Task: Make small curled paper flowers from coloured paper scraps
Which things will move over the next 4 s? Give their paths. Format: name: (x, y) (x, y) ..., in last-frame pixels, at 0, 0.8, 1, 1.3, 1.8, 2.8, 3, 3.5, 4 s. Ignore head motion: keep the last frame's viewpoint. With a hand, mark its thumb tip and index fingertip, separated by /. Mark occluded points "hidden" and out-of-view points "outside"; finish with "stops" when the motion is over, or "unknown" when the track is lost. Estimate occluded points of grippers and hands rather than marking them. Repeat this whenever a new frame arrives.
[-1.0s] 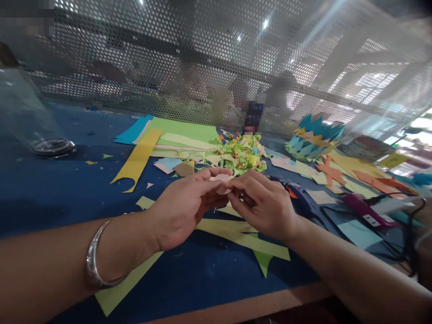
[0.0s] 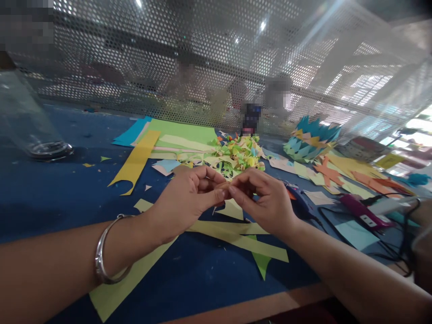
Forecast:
left hand: (236, 193)/(227, 186) (234, 195)/(227, 192) (235, 196)/(228, 197) (235, 196)/(225, 201) (235, 195)/(226, 201) (228, 194)/(222, 201) (221, 200)/(217, 204) (220, 202)/(214, 205) (222, 193)/(219, 196)
right hand: (231, 190)/(234, 190) (230, 190)/(234, 193) (230, 190)/(233, 194) (230, 191)/(234, 196) (229, 193)/(231, 196) (227, 194)/(232, 199) (226, 197)/(232, 202) (232, 200)/(235, 203) (232, 192)/(235, 195)

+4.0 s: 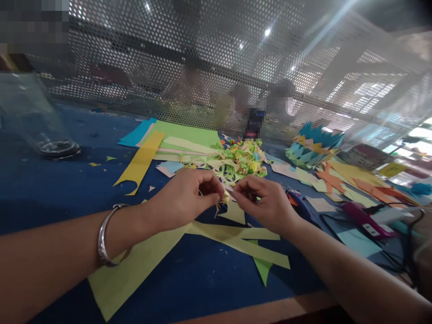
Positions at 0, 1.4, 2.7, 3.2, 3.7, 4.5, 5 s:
small pale pink paper circle: (227, 189) (228, 193) (228, 197) (230, 198) (219, 192) hidden hidden
left hand: (226, 196)/(222, 199) (238, 199)/(233, 199) (240, 210)/(232, 213) (237, 210)/(232, 219) (223, 200)/(224, 194) (229, 200)/(230, 203) (227, 193)/(226, 193)
right hand: (235, 195)/(238, 198) (232, 197)/(234, 199) (232, 202)/(235, 204) (233, 203)/(237, 205) (240, 190)/(248, 192) (239, 190)/(246, 193) (239, 194)/(244, 197)

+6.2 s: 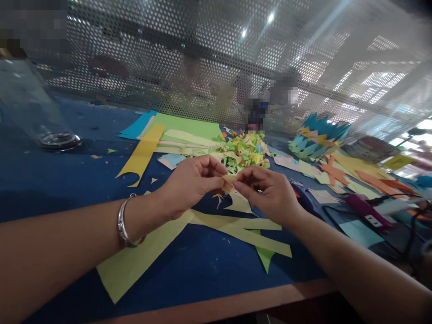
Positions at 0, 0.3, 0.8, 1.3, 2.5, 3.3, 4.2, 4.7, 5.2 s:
small yellow paper circle: (229, 182) (231, 180) (233, 182) (231, 179) (235, 183) (230, 177) (227, 170) (225, 169) (227, 174)
left hand: (230, 183)/(225, 174) (234, 180)/(227, 175) (233, 180)/(229, 177) (237, 184)/(224, 170) (241, 186)/(239, 179) (233, 180)/(232, 173) (228, 172)/(224, 167) (227, 169)/(223, 166) (225, 171)/(224, 169)
right hand: (235, 186)/(237, 186) (236, 183)/(240, 184) (235, 185)/(240, 185) (236, 184)/(240, 186) (243, 179)/(245, 185) (235, 182)/(238, 171) (237, 182)/(236, 173) (239, 180)/(235, 177) (239, 177)/(237, 177)

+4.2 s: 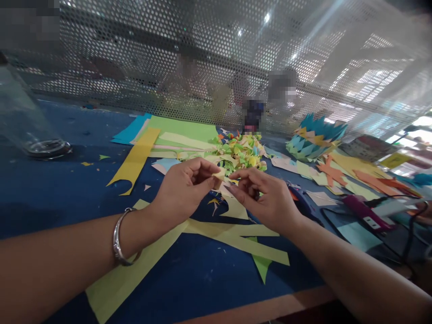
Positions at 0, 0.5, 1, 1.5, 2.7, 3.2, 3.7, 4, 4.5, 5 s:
small yellow paper circle: (222, 177) (220, 175) (222, 180) (222, 178) (220, 173) (223, 178) (225, 181) (227, 184) (230, 189) (230, 189)
dark blue hot glue gun: (300, 198) (300, 198) (300, 198) (290, 189) (322, 188) (330, 182) (307, 199) (293, 210) (287, 213) (288, 212)
left hand: (222, 179)/(219, 174) (221, 176)/(218, 172) (220, 178)/(219, 176) (221, 179)/(220, 176) (219, 179)/(218, 176) (223, 181)/(222, 178) (224, 183)/(223, 180) (225, 187)/(225, 185) (228, 190)/(229, 189) (228, 189)/(227, 187)
right hand: (232, 190)/(231, 180) (234, 188)/(230, 184) (234, 184)/(233, 183) (282, 190)/(285, 189) (323, 187)/(320, 198) (328, 181)/(316, 186) unknown

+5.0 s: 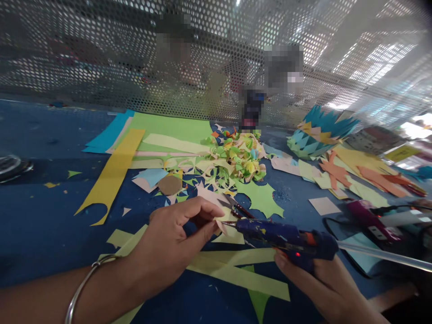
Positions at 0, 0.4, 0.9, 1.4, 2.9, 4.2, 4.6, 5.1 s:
small yellow paper circle: (224, 221) (221, 218) (217, 207) (218, 210) (221, 218) (220, 218) (215, 226) (212, 229)
dark blue hot glue gun: (292, 239) (294, 239) (309, 213) (299, 195) (305, 223) stops
left hand: (221, 223)/(221, 218) (220, 220)/(219, 215) (215, 211)/(213, 203) (219, 215)/(215, 211) (227, 227)/(222, 209) (210, 209)/(212, 196) (209, 210)/(214, 203) (211, 224)/(209, 213)
right hand: (278, 252)/(275, 257) (279, 250)/(280, 262) (294, 238)/(313, 266) (303, 201)/(313, 218) (227, 223)/(230, 224) (229, 225)/(233, 230) (225, 231)/(228, 236) (224, 233)/(225, 238)

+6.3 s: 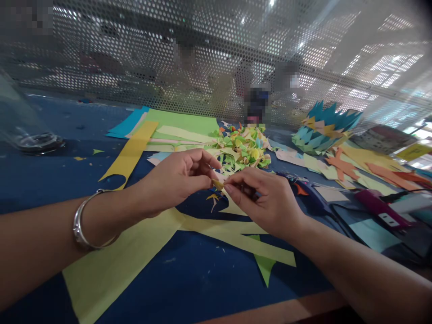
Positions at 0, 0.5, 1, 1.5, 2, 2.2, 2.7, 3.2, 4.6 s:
left hand: (217, 181)/(222, 171) (225, 178)/(224, 164) (227, 181)/(220, 162) (225, 179)/(217, 156) (224, 178)/(219, 154) (224, 179)/(220, 154) (220, 175)/(223, 157) (219, 179)/(220, 157) (214, 178)/(213, 160)
right hand: (230, 189)/(229, 193) (230, 190)/(229, 193) (233, 187)/(231, 191) (233, 187)/(231, 189) (232, 185)/(231, 188) (232, 185)/(230, 189) (229, 188)/(228, 192) (227, 188)/(228, 192) (310, 197)/(315, 195)

